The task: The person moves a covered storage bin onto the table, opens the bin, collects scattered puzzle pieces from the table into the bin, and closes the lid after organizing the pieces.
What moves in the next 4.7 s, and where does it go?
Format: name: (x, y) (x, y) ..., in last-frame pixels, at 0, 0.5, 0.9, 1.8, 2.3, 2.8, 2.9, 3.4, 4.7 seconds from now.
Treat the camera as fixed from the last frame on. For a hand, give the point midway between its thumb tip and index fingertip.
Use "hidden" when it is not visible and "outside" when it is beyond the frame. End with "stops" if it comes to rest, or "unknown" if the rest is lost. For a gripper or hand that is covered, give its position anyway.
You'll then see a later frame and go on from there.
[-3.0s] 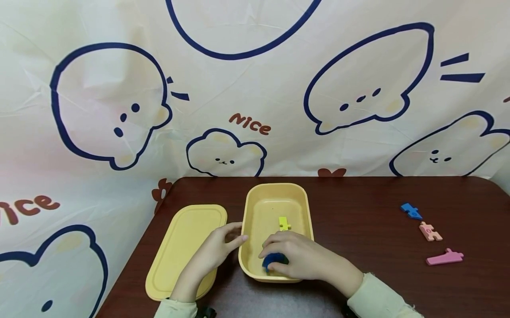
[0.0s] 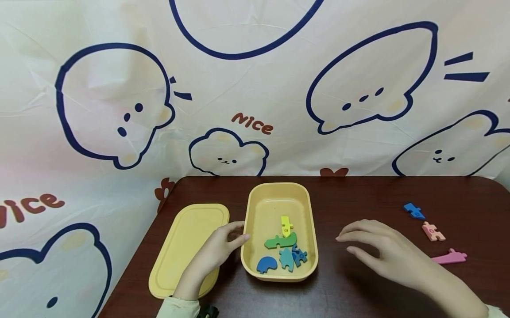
right hand: (337, 246) (353, 248) (367, 247) (392, 245) (408, 245) (421, 247) (422, 247) (426, 249) (440, 256)

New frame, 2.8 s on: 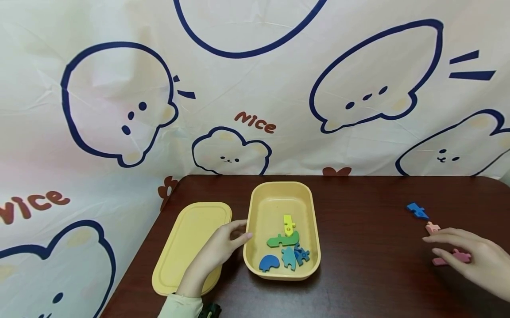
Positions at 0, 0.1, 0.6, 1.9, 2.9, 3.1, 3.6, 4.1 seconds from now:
long pink puzzle piece: (453, 258) (453, 258) (453, 258) (450, 258) (443, 255) (443, 253) (432, 246) (419, 242)
right hand: (424, 247) (426, 247) (430, 249) (443, 256) (441, 252) (441, 253) (428, 248) (418, 245)

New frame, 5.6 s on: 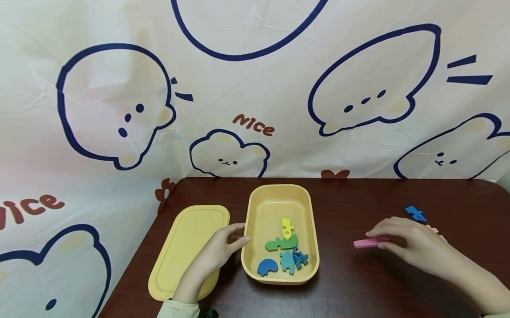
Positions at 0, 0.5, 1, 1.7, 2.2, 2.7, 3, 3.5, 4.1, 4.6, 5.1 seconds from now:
long pink puzzle piece: (371, 242) (359, 237) (348, 235) (332, 229) (320, 224) (310, 218) (306, 217) (301, 215) (297, 211) (294, 207) (290, 205)
right hand: (367, 242) (355, 237) (345, 235) (330, 229) (317, 226) (307, 220) (303, 218) (297, 217) (294, 213) (291, 209) (287, 207)

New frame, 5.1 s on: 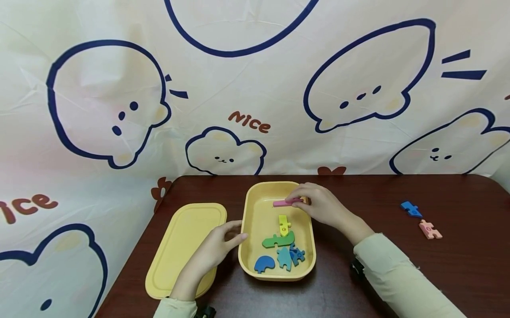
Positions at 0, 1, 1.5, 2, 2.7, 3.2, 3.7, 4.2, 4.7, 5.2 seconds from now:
long pink puzzle piece: (287, 202) (287, 205) (275, 210) stops
right hand: (284, 204) (285, 207) (288, 205) (294, 205) (302, 205) (310, 205) (319, 203) (328, 203) (340, 203) (349, 205)

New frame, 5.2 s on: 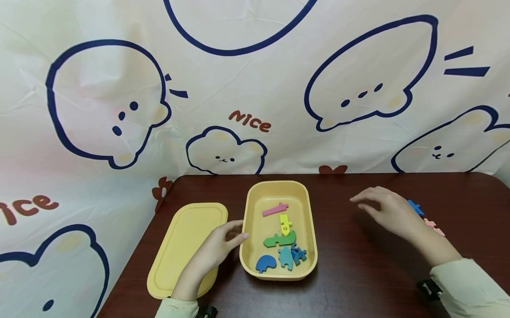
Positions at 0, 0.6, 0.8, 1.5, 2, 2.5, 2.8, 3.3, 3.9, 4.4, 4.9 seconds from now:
pointed blue puzzle piece: (415, 207) (415, 207) (415, 207) (415, 207) (415, 207) (415, 207) (415, 207) (412, 207) (412, 207) (412, 209) (403, 209)
right hand: (350, 204) (360, 205) (364, 206) (379, 208) (388, 205) (394, 203) (396, 202) (398, 205) (399, 206) (398, 208) (390, 209)

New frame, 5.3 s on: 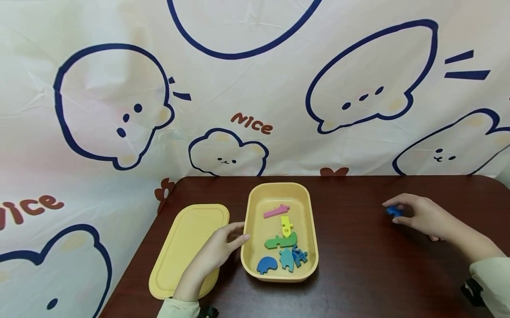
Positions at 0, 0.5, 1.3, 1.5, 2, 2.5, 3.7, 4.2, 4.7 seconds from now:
pointed blue puzzle piece: (394, 212) (380, 213) (354, 216) (349, 215) (336, 216) (321, 219) (303, 228) (302, 229) (305, 247)
right hand: (383, 213) (368, 216) (342, 220) (337, 220) (324, 221) (309, 224) (292, 233) stops

